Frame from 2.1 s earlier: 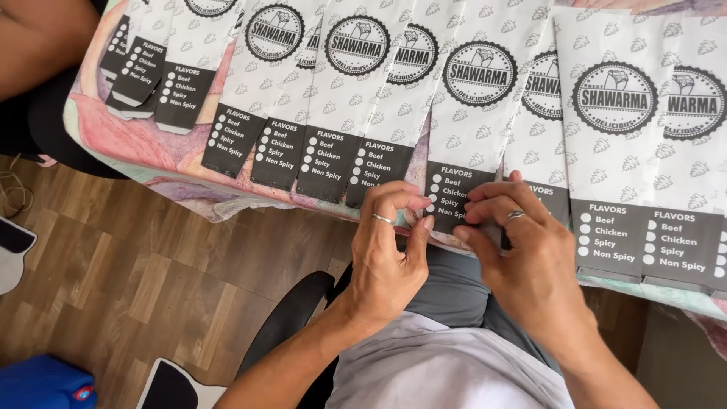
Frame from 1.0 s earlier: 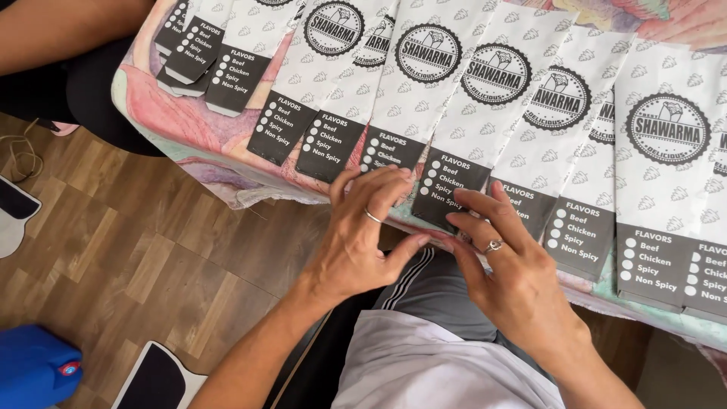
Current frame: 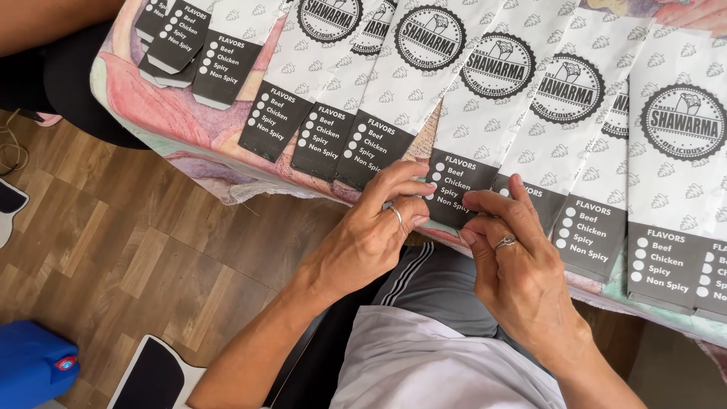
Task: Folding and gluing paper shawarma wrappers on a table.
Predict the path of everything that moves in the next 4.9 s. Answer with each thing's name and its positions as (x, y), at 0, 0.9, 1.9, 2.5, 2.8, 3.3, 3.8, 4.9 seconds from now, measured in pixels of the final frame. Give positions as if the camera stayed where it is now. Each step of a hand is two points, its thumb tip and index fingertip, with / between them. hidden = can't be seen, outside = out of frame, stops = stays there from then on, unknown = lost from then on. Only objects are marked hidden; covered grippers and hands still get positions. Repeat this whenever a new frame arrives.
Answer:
black and white shawarma wrapper: (488, 100) (485, 99) (505, 103) stops
black and white shawarma wrapper: (416, 69) (416, 69) (429, 79) (440, 85) (438, 86) (439, 88) (443, 86) (448, 91)
left hand: (415, 212)/(423, 220) (447, 211)/(429, 187) (387, 214)/(392, 189) (366, 202)/(375, 196) (362, 194)/(371, 196) (390, 193)/(368, 166) (367, 189)/(363, 170) (314, 186)/(319, 157)
right hand: (473, 227)/(472, 231) (464, 227)/(466, 209) (443, 221)/(434, 198) (402, 220)/(407, 211) (413, 210)/(415, 215) (416, 207)/(416, 202) (410, 207)/(416, 194) (343, 200)/(341, 174)

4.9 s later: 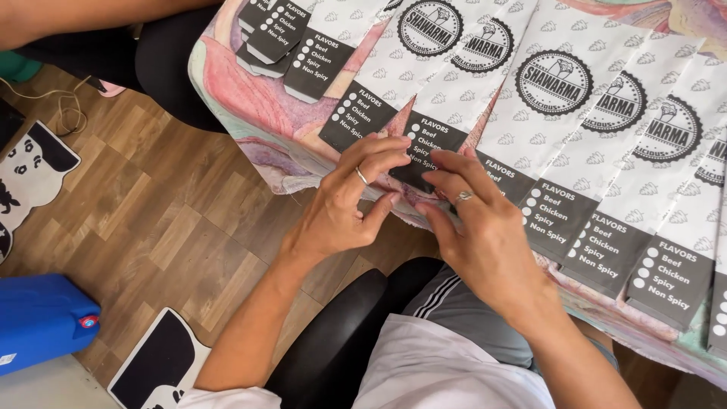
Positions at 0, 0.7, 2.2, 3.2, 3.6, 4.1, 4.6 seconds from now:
black and white shawarma wrapper: (466, 75) (463, 86) (468, 86) (475, 89) stops
black and white shawarma wrapper: (410, 55) (410, 55) (410, 55) (419, 65) stops
left hand: (393, 186)/(408, 159) (393, 177)/(389, 182) (395, 163)/(366, 116) (352, 164)/(353, 158) (352, 153)/(349, 156) (353, 154)/(343, 130) (371, 159)/(342, 128)
right hand: (422, 203)/(426, 178) (432, 191)/(430, 198) (440, 195)/(445, 210) (373, 177)/(381, 172) (390, 165)/(391, 177) (382, 163)/(380, 160) (396, 173)/(386, 159)

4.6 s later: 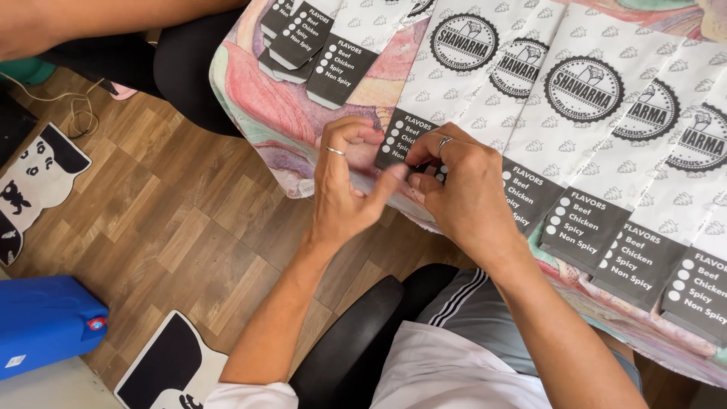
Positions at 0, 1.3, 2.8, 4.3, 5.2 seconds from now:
black and white shawarma wrapper: (446, 73) (476, 76) hidden hidden hidden
stack of shawarma wrappers: hidden hidden (715, 198) (716, 202) outside
left hand: (401, 166)/(372, 134) (414, 119)/(416, 97) (718, 189)/(665, 105) (704, 178)/(621, 135) outside
right hand: (422, 180)/(413, 166) (712, 284)/outside outside (708, 235)/outside outside

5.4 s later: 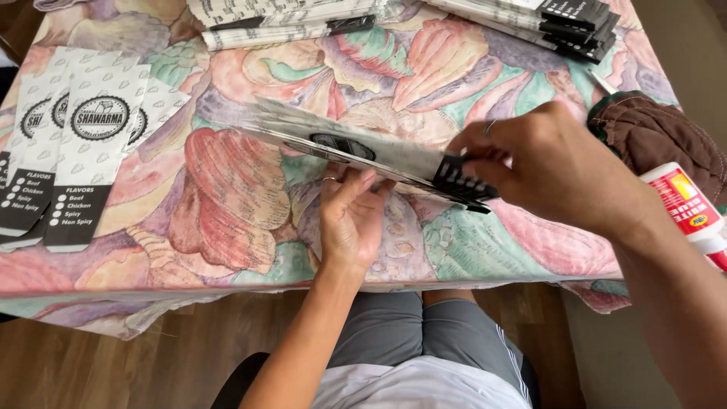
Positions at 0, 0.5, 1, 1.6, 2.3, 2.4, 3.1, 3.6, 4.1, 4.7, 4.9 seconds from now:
stack of shawarma wrappers: (363, 157) (378, 167) (390, 167) (397, 170) (442, 181) (447, 186) (449, 184) (446, 188) (444, 193) (444, 200) (445, 202)
left hand: (370, 179)/(353, 174) (375, 179)/(343, 140) (377, 179)/(345, 139) (385, 182)/(359, 146) (387, 200)/(335, 142) (396, 196)/(352, 141) (399, 207)/(351, 145) (400, 213)/(349, 141) (400, 212)/(355, 145) (402, 211)/(360, 144) (403, 213)/(360, 140)
right hand: (470, 162)/(453, 151) (521, 195)/(512, 162) (519, 154)/(535, 140) (526, 222)/(511, 145) (558, 193)/(554, 152) (568, 179)/(568, 172) (589, 196)/(593, 184) (587, 188)/(588, 177) (565, 196)/(575, 185) (564, 200)/(573, 183) (565, 203)/(580, 189)

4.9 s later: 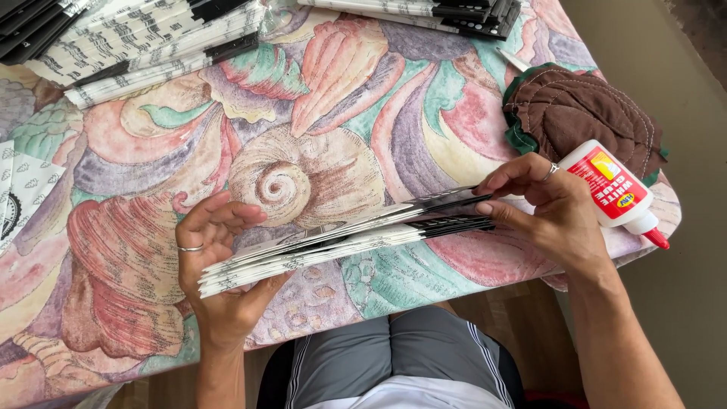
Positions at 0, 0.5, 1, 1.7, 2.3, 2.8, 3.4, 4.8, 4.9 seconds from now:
stack of shawarma wrappers: (344, 239) (343, 224) (342, 224) (342, 228) (345, 230) (345, 226) (341, 224) stops
right hand: (480, 208)/(492, 190) (479, 200)/(474, 190) (486, 203)/(499, 188) (480, 203)/(490, 188) (469, 215)/(475, 189) (481, 184)/(484, 155) (475, 191)/(478, 174) (495, 223)/(505, 203) (495, 220)/(501, 198)

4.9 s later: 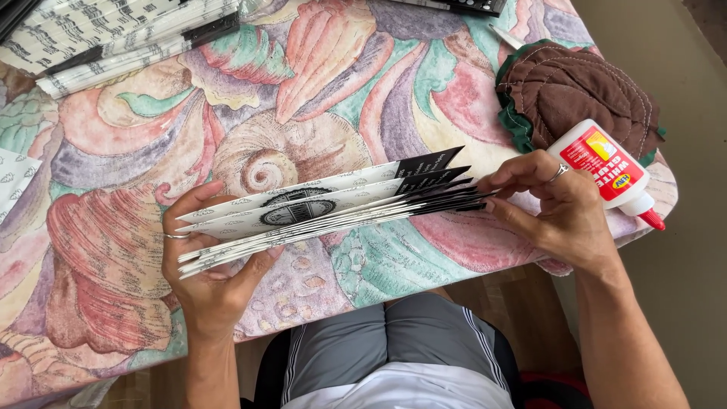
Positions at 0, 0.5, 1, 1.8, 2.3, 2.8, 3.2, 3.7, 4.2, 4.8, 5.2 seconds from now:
stack of shawarma wrappers: (329, 209) (329, 211) (330, 211) (328, 211) (329, 211) (328, 212) (329, 213) (330, 217) (332, 218) (344, 206) (343, 217)
left hand: (280, 245)/(217, 188) (281, 247)/(215, 187) (281, 245)/(215, 189) (281, 246)/(216, 190) (283, 243)/(215, 187) (279, 237)/(215, 187) (279, 236)/(216, 187) (280, 236)/(222, 188) (274, 235)/(224, 190) (289, 244)/(252, 202) (285, 244)/(241, 199)
right hand: (489, 205)/(494, 182) (493, 227)/(495, 184) (493, 206)/(488, 187) (485, 218)/(488, 213) (485, 203)/(489, 190) (482, 220)/(490, 180) (474, 213)/(479, 148) (466, 203)/(462, 178) (471, 213)/(458, 172) (466, 194)/(460, 158) (476, 198)/(470, 188)

